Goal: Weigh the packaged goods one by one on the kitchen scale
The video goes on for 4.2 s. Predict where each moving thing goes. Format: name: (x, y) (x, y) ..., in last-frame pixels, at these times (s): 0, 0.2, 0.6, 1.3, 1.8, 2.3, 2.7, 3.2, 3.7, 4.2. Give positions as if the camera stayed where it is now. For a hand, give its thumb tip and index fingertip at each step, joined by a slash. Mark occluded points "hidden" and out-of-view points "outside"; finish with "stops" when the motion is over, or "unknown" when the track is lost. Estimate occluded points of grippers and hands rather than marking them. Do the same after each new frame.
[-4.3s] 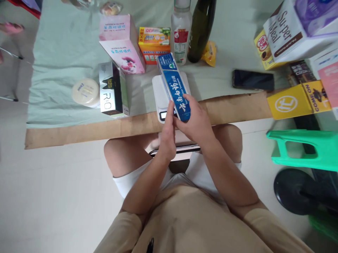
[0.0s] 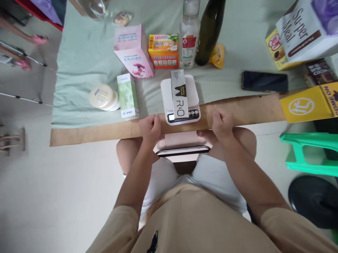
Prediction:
silver and black R&O toothpaste box: (180, 94) (180, 94) (180, 94) (180, 94) (179, 95) (180, 94) (181, 92) (287, 99) (278, 115) (274, 101)
left hand: (158, 115)/(151, 128) (165, 120)/(159, 130) stops
right hand: (213, 109)/(216, 123) (204, 112)/(213, 124) (205, 113)/(212, 124) (204, 114)/(211, 124) (170, 116)/(176, 102) (170, 112)/(176, 99) (175, 104)/(180, 88) (275, 122)/(289, 108) (275, 133)/(281, 120) (274, 122)/(283, 112)

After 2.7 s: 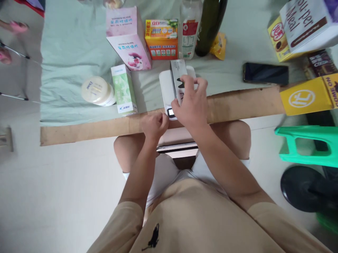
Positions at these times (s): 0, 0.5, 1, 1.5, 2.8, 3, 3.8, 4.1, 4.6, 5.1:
silver and black R&O toothpaste box: (181, 84) (290, 90) (278, 107) (275, 93) (267, 97) stops
light green and white toothpaste box: (124, 89) (124, 89) (124, 89) (124, 89) (124, 89) (124, 89) (137, 91) (171, 83) (181, 84) (180, 86)
left hand: (162, 114)/(157, 125) (162, 114)/(157, 125) (162, 115)/(156, 125) (162, 115)/(157, 125) (141, 117)/(138, 130) (118, 114)/(125, 118) (142, 129)/(139, 108) (175, 120)/(172, 97) (190, 113)/(186, 97) (166, 119)/(158, 129)
right hand: (175, 96)/(181, 79) (277, 114)/(291, 99) (274, 125)/(281, 112) (274, 114)/(284, 104) (182, 121)/(171, 110) (135, 124)/(127, 107) (145, 126)/(147, 100) (176, 114)/(178, 91) (187, 107)/(187, 92) (210, 103)/(214, 116)

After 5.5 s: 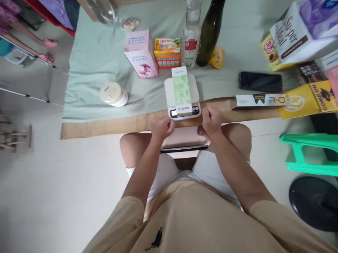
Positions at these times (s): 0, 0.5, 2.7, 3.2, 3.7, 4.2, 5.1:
white Dove jar with cream lid: (114, 94) (114, 94) (114, 94) (114, 94) (114, 95) (142, 98) (180, 83)
right hand: (203, 106)/(209, 118) (207, 105)/(207, 113) (230, 117)/(236, 115) (173, 153)/(185, 154) (177, 147)/(179, 145) (183, 119)/(179, 114) (195, 83)/(191, 73)

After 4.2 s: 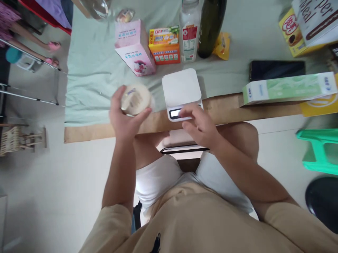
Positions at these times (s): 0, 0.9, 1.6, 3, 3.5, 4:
white Dove jar with cream lid: (137, 100) (178, 81) (179, 82) (219, 49) (238, 38) (258, 28)
left hand: (151, 111)/(125, 89) (173, 88)/(159, 71) (152, 109)/(145, 118) stops
right hand: (181, 124)/(176, 117) (194, 80)/(190, 69) (202, 94)/(207, 108) (203, 62)/(219, 25) unknown

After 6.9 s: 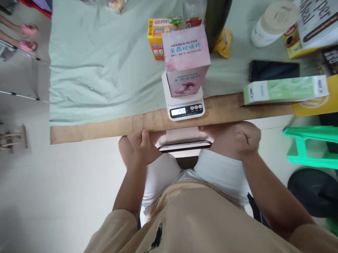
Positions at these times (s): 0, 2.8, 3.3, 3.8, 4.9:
pink carton: (185, 62) hidden hidden outside outside
dark green spray bottle: (218, 20) (218, 20) (218, 20) (219, 1) (176, 31)
left hand: (145, 132)/(140, 146) (158, 92)/(150, 105) (156, 92)/(149, 105) (179, 87)/(173, 100) unknown

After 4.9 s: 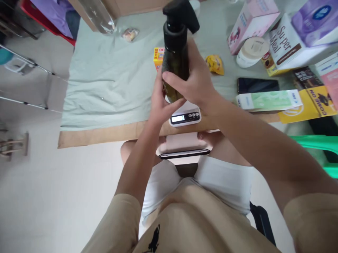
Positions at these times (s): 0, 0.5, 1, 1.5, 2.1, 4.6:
dark green spray bottle: (176, 60) (180, 67) (181, 71) stops
right hand: (167, 77)/(169, 48) (178, 85)/(179, 59) (185, 92)/(194, 64) (203, 108)/(202, 116) (203, 107)/(202, 116) unknown

